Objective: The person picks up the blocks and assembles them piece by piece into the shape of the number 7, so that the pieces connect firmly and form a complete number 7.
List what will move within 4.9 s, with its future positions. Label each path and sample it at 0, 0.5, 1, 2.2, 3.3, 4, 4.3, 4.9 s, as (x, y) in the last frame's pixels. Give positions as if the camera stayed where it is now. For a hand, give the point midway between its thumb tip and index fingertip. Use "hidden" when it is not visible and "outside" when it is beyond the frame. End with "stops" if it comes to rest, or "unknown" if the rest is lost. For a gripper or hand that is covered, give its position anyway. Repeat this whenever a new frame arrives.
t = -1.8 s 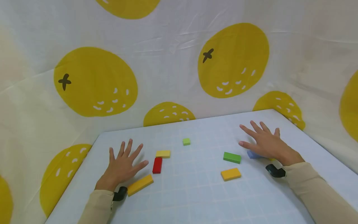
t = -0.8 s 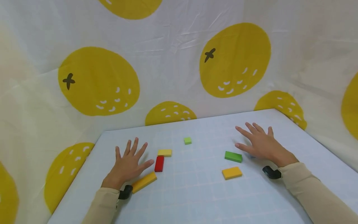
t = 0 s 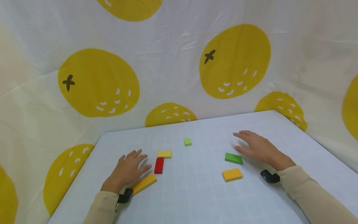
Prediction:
left hand: (147, 163) (146, 168) (146, 169) (149, 178) (149, 181) stops
right hand: (235, 142) (235, 146) (235, 149) (233, 156) (237, 157) stops

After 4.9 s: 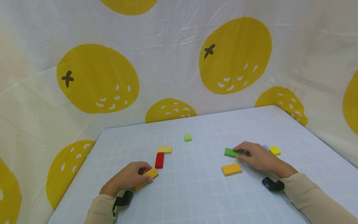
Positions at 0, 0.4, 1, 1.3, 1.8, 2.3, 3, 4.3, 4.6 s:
long orange block: (147, 178) (146, 178) (152, 178) (157, 178) (164, 177) (172, 177) (183, 178) (189, 177) (191, 176)
left hand: (151, 177) (151, 176) (159, 173) (163, 173) (169, 169) (175, 168) (186, 169) (191, 168) (193, 167)

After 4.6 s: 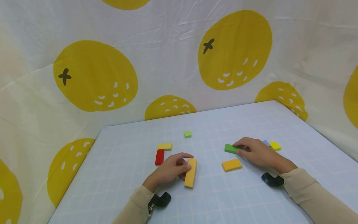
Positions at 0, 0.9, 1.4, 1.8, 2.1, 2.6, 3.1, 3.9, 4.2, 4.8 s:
long orange block: (191, 173) (196, 170) (201, 170) stops
left hand: (193, 164) (197, 162) (203, 162) (204, 163) (204, 164) (203, 164) stops

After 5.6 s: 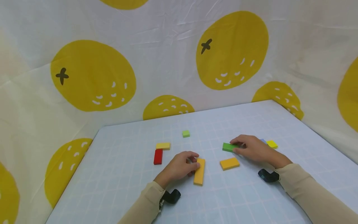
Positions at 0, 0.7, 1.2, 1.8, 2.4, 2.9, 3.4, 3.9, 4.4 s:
left hand: (200, 164) (192, 161) (168, 147) (154, 145) (155, 149) (155, 152) stops
right hand: (233, 148) (229, 148) (228, 148) (228, 148) (228, 147) (227, 147) (227, 148) (226, 148) (227, 143)

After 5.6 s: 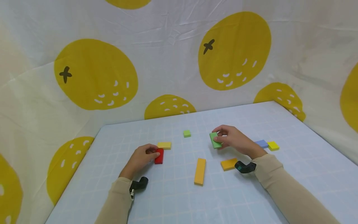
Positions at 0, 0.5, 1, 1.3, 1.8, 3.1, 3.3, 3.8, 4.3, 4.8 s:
green rectangular block: (215, 140) (210, 141) (207, 145) (206, 146) (204, 149) (204, 151) stops
right hand: (213, 137) (208, 138) (206, 141) (205, 142) (203, 146) stops

